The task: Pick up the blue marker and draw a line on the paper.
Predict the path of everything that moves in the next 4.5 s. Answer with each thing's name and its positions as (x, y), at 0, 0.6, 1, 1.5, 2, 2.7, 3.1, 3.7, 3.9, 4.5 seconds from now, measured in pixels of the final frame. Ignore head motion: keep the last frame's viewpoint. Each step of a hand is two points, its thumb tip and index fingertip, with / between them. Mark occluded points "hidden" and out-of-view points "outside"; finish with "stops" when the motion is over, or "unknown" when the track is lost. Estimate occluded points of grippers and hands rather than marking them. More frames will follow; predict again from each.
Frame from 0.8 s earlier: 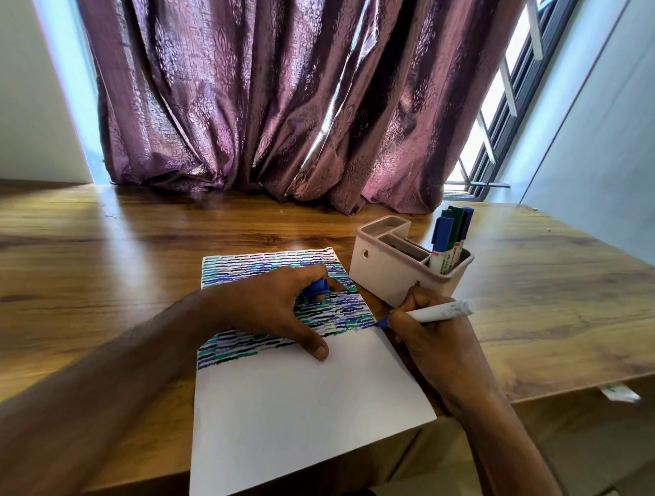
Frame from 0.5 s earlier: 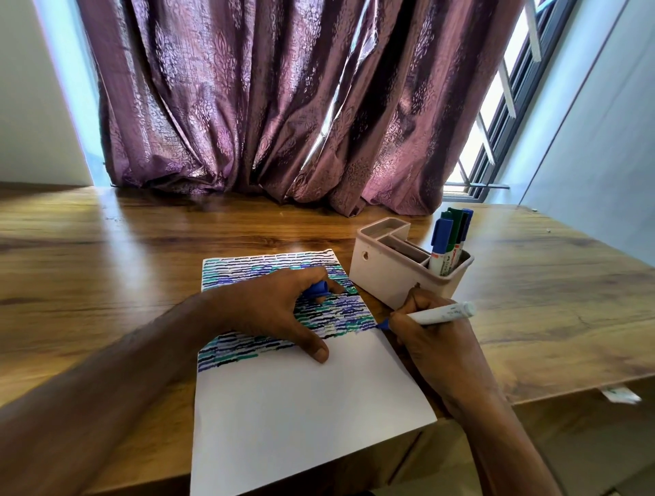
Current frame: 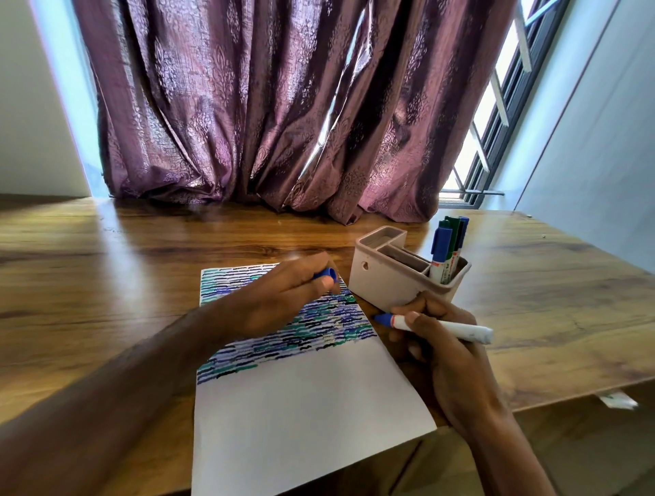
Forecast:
white marker with blue tip: (440, 328) (422, 335) (413, 335) (411, 330) (407, 330) (409, 329) (411, 323) (403, 249) (404, 241) (431, 244)
blue marker cap: (325, 274) (340, 311) (351, 330) (353, 333) (350, 331) (352, 329) (349, 305) (349, 218) (363, 200) (414, 193)
left hand: (337, 283)/(339, 293) (341, 319)/(357, 307) (345, 332)/(357, 323) (345, 337)/(354, 327) (348, 338)/(358, 331) (350, 333)/(358, 330) (357, 314)/(361, 301) (357, 228)/(359, 211) (369, 210)/(371, 192) (421, 209)/(415, 177)
right hand: (399, 324)/(397, 323) (393, 331)/(388, 323) (382, 328)/(379, 327) (377, 331)/(373, 336) (371, 330)/(371, 335) (375, 330)/(371, 326) (371, 327)/(373, 317) (382, 331)/(373, 336) stops

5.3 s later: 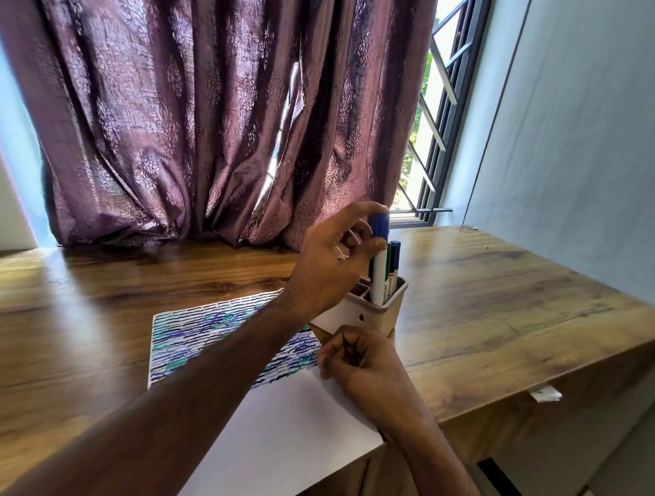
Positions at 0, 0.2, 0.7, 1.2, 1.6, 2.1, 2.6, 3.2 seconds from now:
white marker with blue tip: (379, 271) (377, 277) (375, 296) stops
blue marker cap: (380, 225) (377, 234) (375, 271) stops
left hand: (380, 240)/(382, 208) (374, 243)/(380, 216) (370, 268)/(376, 251) (303, 372)/(301, 336) (301, 378)/(295, 330) (300, 377)/(297, 337) (291, 379)/(284, 340) (283, 376)/(273, 339)
right hand: (321, 356)/(321, 361) (322, 356)/(321, 362) (327, 358)/(320, 365) (314, 364)/(304, 356) (304, 370)/(291, 337) (297, 375)/(282, 352) (301, 374)/(297, 344) (296, 374)/(294, 344)

